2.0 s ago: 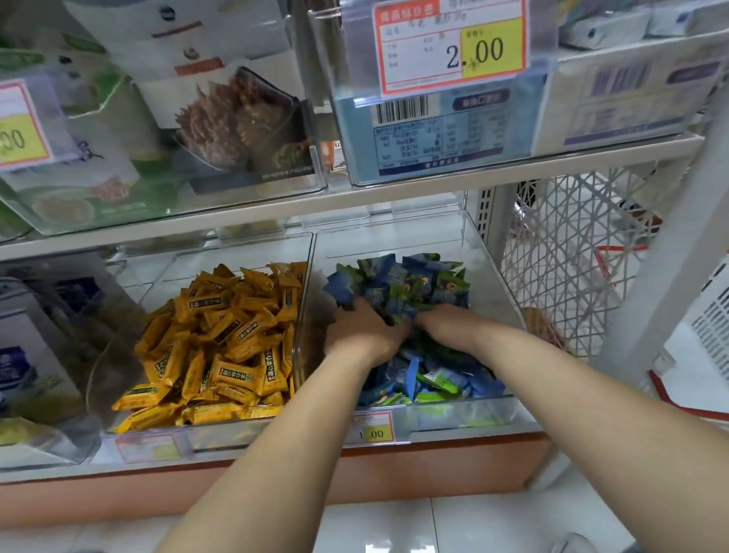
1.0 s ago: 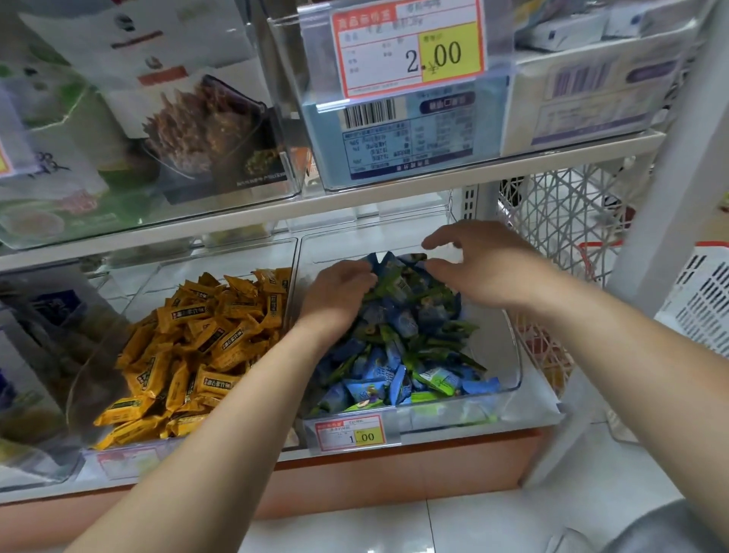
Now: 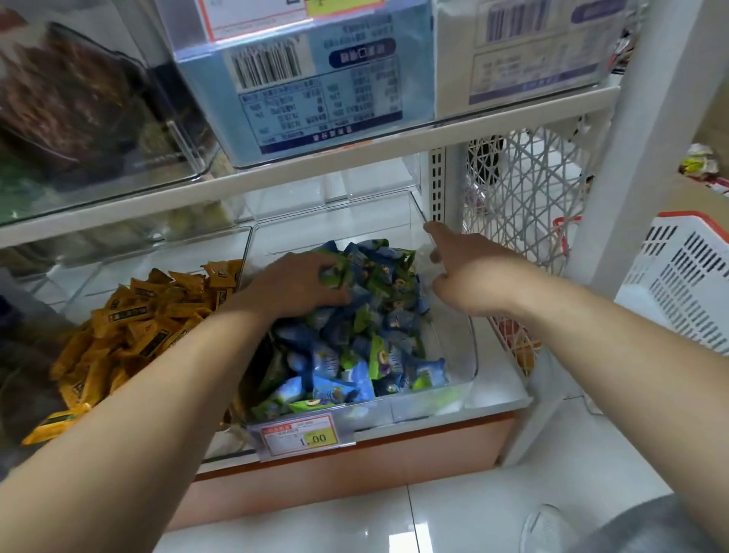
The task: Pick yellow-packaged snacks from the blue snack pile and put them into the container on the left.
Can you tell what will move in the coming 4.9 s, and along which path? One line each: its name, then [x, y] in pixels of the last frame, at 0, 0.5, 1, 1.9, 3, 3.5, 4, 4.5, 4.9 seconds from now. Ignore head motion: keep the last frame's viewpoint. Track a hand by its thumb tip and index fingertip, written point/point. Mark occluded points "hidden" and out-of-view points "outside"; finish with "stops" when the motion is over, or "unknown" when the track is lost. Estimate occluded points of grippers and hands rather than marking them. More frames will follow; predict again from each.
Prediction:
bunch of blue and green snack packets: [351, 322] [349, 310] [345, 317] [343, 311] [343, 313] [350, 319] [360, 319] [369, 328] [361, 323]
left hand: [354, 296]/[343, 263] [418, 392]/[423, 339] [401, 318]/[403, 294] [367, 374]/[331, 349] [316, 278]/[339, 295] [299, 243]/[321, 257] [326, 261]/[301, 238] [364, 351]/[359, 327] [334, 330]/[332, 348]
right hand: [447, 280]/[423, 217] [444, 280]/[423, 217] [440, 281]/[421, 219] [356, 363]/[366, 375] [343, 274]/[338, 289] [360, 221]/[349, 242] [341, 322]/[353, 328] [325, 284]/[320, 259] [363, 326]/[386, 332]

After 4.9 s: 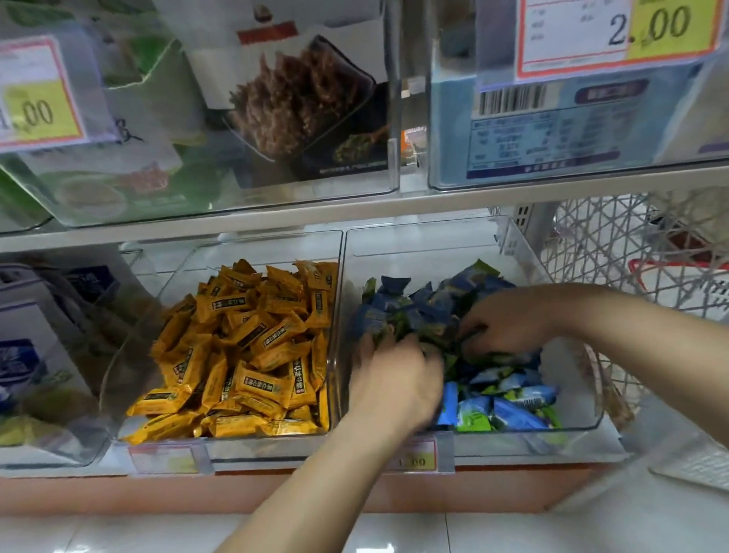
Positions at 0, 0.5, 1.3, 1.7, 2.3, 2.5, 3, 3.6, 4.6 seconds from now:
bunch of blue and green snack packets: [453, 344] [457, 353] [448, 332] [454, 356] [441, 350] [443, 353] [442, 344] [431, 337] [428, 331]
left hand: [429, 349]/[417, 365] [418, 290]/[381, 299] [390, 241]/[420, 252] [443, 313]/[444, 312] [416, 389]/[390, 314] [395, 374]/[368, 306] [350, 342]/[336, 286] [254, 330]/[247, 282] [233, 336]/[208, 289]
right hand: [457, 349]/[475, 358] [424, 282]/[450, 280] [437, 234]/[439, 273] [441, 275]/[447, 305] [446, 385]/[430, 338] [449, 318]/[445, 281] [414, 320]/[390, 293] [391, 354]/[384, 310] [252, 304]/[265, 258]

